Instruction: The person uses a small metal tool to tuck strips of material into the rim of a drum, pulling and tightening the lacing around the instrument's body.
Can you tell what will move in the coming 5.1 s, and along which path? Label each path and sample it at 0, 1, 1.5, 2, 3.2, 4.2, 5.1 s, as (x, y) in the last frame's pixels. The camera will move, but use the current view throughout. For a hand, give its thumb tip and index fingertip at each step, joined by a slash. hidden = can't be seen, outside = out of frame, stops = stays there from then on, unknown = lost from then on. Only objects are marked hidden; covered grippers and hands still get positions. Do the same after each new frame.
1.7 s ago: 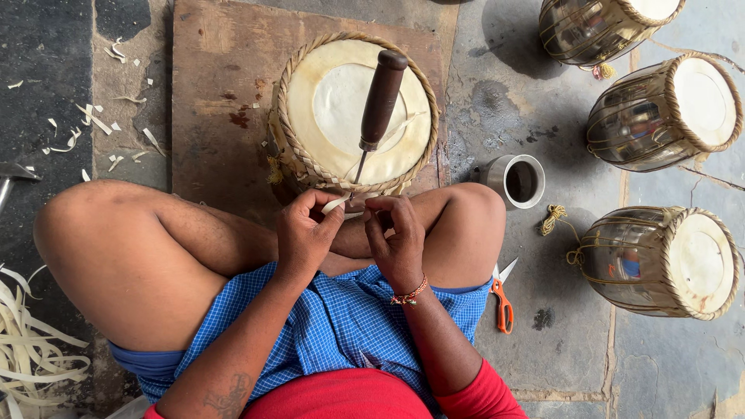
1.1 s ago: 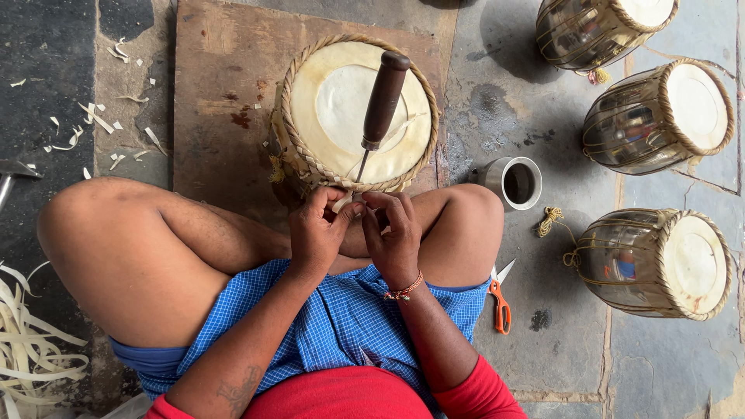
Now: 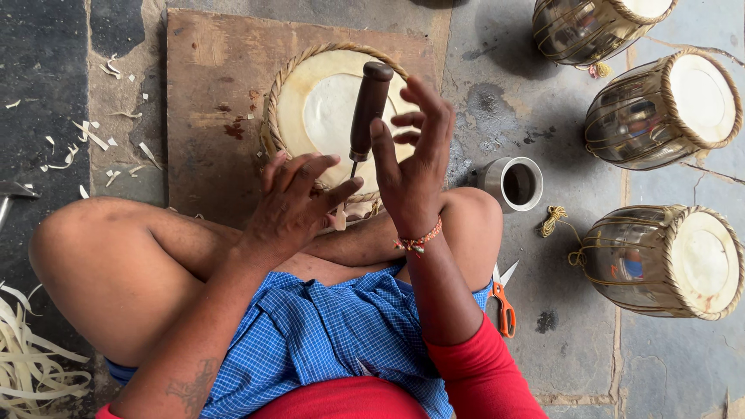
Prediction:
wooden-handled awl: (367, 119) (339, 213) (330, 212) (330, 212) (362, 220) (440, 122) (401, 144)
pale rawhide lacing strip: (339, 216) (339, 216) (359, 196) (372, 179) (364, 142) stops
left hand: (333, 209)/(361, 181) (345, 205)/(350, 184) (342, 199)/(340, 184) (351, 204)/(347, 182) (357, 202)/(357, 192) (357, 209)/(365, 187) (353, 210)/(347, 200)
right hand: (378, 128)/(411, 92) (369, 259)/(340, 213) (360, 208)/(362, 196) (365, 188)/(373, 168) (394, 249)/(387, 225) (498, 148)/(524, 110) (454, 219)/(418, 191)

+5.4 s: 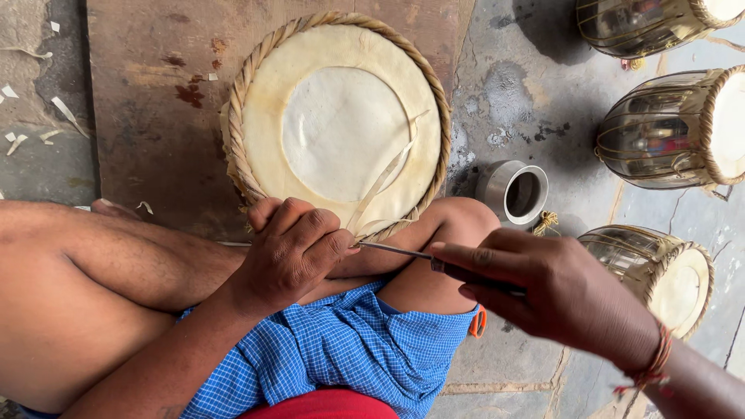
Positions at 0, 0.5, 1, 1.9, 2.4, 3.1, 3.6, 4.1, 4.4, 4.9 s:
wooden-handled awl: (454, 268) (426, 305) (403, 331) (417, 383) (413, 385) (381, 300) (383, 271) (374, 297) (369, 315) (376, 318)
pale rawhide lacing strip: (377, 186) (377, 186) (377, 186) (388, 261) (389, 268) (381, 233) (374, 249) (368, 230) (355, 234) (366, 212)
left hand: (354, 249)/(349, 239) (363, 235)/(358, 233) (367, 232)/(366, 227) (382, 269)/(397, 266) (397, 303)/(383, 301) (399, 289)/(381, 280) (380, 254)/(366, 246) (360, 227)/(347, 226) (346, 230)/(333, 227) (344, 217)/(328, 223)
right hand: (464, 297)/(436, 256) (411, 324)/(418, 281) (377, 312)/(375, 260) (391, 280)/(378, 273) (398, 304)/(389, 263) (421, 235)/(417, 199) (403, 239)/(411, 201) (354, 290)/(370, 240) (346, 313)/(356, 262) (350, 323)/(351, 266)

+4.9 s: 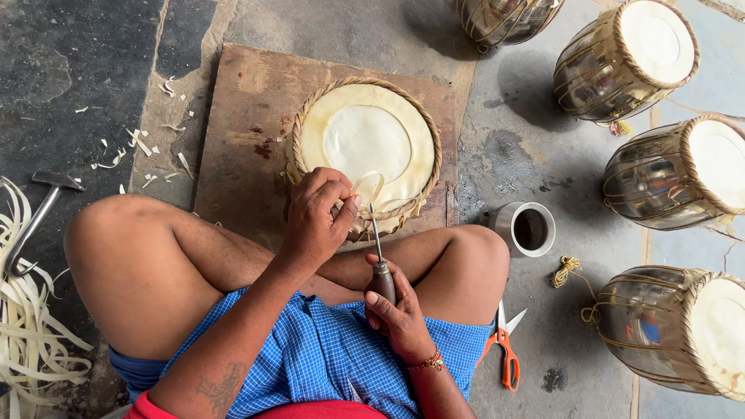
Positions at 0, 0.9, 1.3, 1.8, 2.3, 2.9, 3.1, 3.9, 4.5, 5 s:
wooden-handled awl: (382, 274) (382, 274) (376, 276) (413, 321) (358, 293) (358, 293) (358, 293) (359, 304) (468, 182) (429, 137)
pale rawhide lacing strip: (369, 183) (371, 183) (374, 192) (372, 200) (375, 209) (392, 250) (377, 245) stops
left hand: (358, 198)/(346, 201) (361, 199)/(350, 202) (372, 209)/(361, 210) (371, 214)/(360, 208) (370, 218)/(361, 214) (368, 232)/(367, 205) (366, 235)/(366, 215) (363, 235)/(360, 220) (366, 228)/(370, 214) (364, 216)/(369, 207)
right hand: (366, 295)/(369, 258) (371, 296)/(367, 259) (359, 294)/(366, 260) (400, 330)/(394, 297) (374, 252)/(379, 233) (480, 268)/(454, 279) (395, 245)/(390, 257) (382, 313)/(378, 288) (542, 162)/(545, 131) (511, 118)/(478, 108)

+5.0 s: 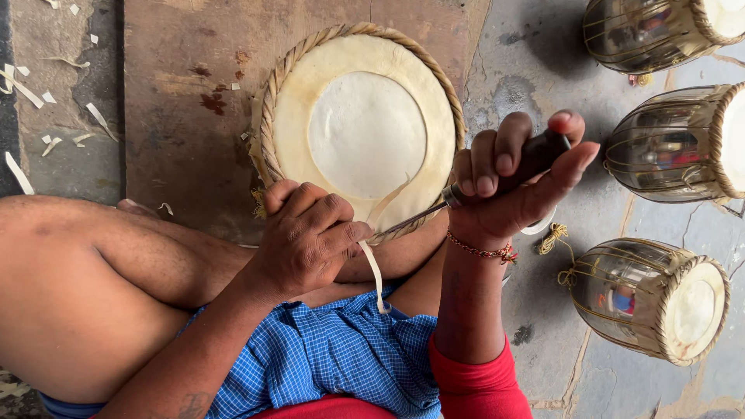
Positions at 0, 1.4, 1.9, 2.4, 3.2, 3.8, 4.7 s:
wooden-handled awl: (483, 184) (402, 240) hidden hidden (384, 293) (381, 266) (361, 317)
pale rawhide lacing strip: (375, 268) (375, 268) (375, 268) (390, 265) (389, 240) (384, 217) (359, 248)
left hand: (362, 239)/(370, 230) (363, 245)/(374, 249) (373, 255)/(380, 252) (380, 266)/(399, 255) (381, 270)/(378, 265) (389, 270)/(373, 258) (359, 249)/(347, 247)
right hand: (598, 156)/(554, 132) (429, 200)/(435, 179) unknown

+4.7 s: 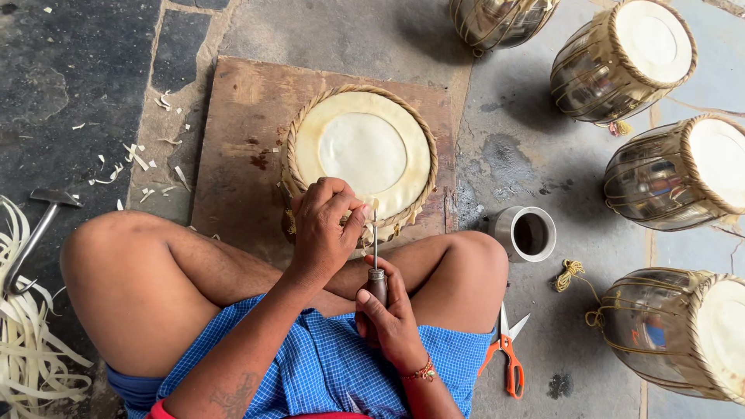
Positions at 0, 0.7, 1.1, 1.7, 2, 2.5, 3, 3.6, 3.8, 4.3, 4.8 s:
wooden-handled awl: (377, 280) (372, 279) (418, 322) (358, 302) (358, 302) (358, 302) (358, 302) (353, 312) (353, 312) (381, 279) (398, 206)
metal drum with untrimmed hide head: (360, 162) (360, 162) (360, 162) (360, 162) (360, 162) (360, 162) (360, 162) (360, 162) (361, 169) (349, 188) (345, 182)
pale rawhide lacing strip: (369, 209) (375, 208) (370, 210) (367, 229) (371, 235) (382, 240) (368, 239) (380, 249) (380, 249) (362, 147) (369, 84)
left hand: (368, 209)/(360, 208) (375, 216)/(372, 213) (368, 214)/(368, 210) (360, 232)/(368, 216) (363, 230)/(365, 210) (364, 230)/(367, 212) (353, 228)/(363, 213) (305, 205)/(306, 190) (359, 234)/(371, 220) (352, 141)/(337, 135) (364, 123)/(347, 130)
right hand: (359, 292)/(367, 257) (354, 289)/(369, 259) (407, 349)/(410, 306) (372, 242)/(377, 239) (386, 237)/(390, 249) (377, 241)/(372, 228) (396, 235)/(380, 249) (374, 318)/(363, 297) (377, 315)/(361, 297) (383, 305)/(393, 282) (399, 229)/(412, 196)

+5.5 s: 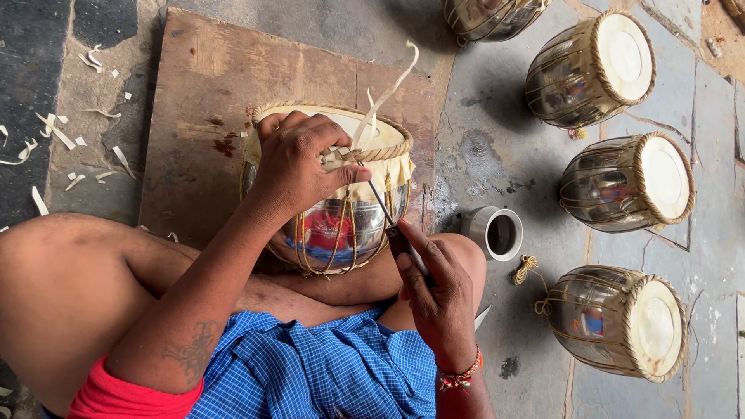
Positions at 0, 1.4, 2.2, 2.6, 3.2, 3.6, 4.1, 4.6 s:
wooden-handled awl: (398, 241) (374, 228) (366, 298) stops
metal drum with untrimmed hide head: (328, 189) (327, 193) (357, 193) (359, 206) stops
pale rawhide lacing strip: (384, 98) (383, 91) (382, 238) (400, 257) (370, 226) (376, 233) (374, 235) (358, 218)
left hand: (371, 177)/(342, 150) (371, 174)/(341, 152) (386, 246)/(368, 236) (379, 230)/(364, 226) (379, 264)/(374, 238) (384, 265)/(382, 240) (381, 265)/(382, 246) (370, 242)/(361, 238)
right hand: (402, 260)/(404, 225) (373, 245)/(380, 216) (408, 251)/(384, 260) (419, 283)/(406, 264) (379, 255)/(382, 231) (379, 260)/(399, 220) (379, 260)/(409, 215) (388, 257)/(392, 239)

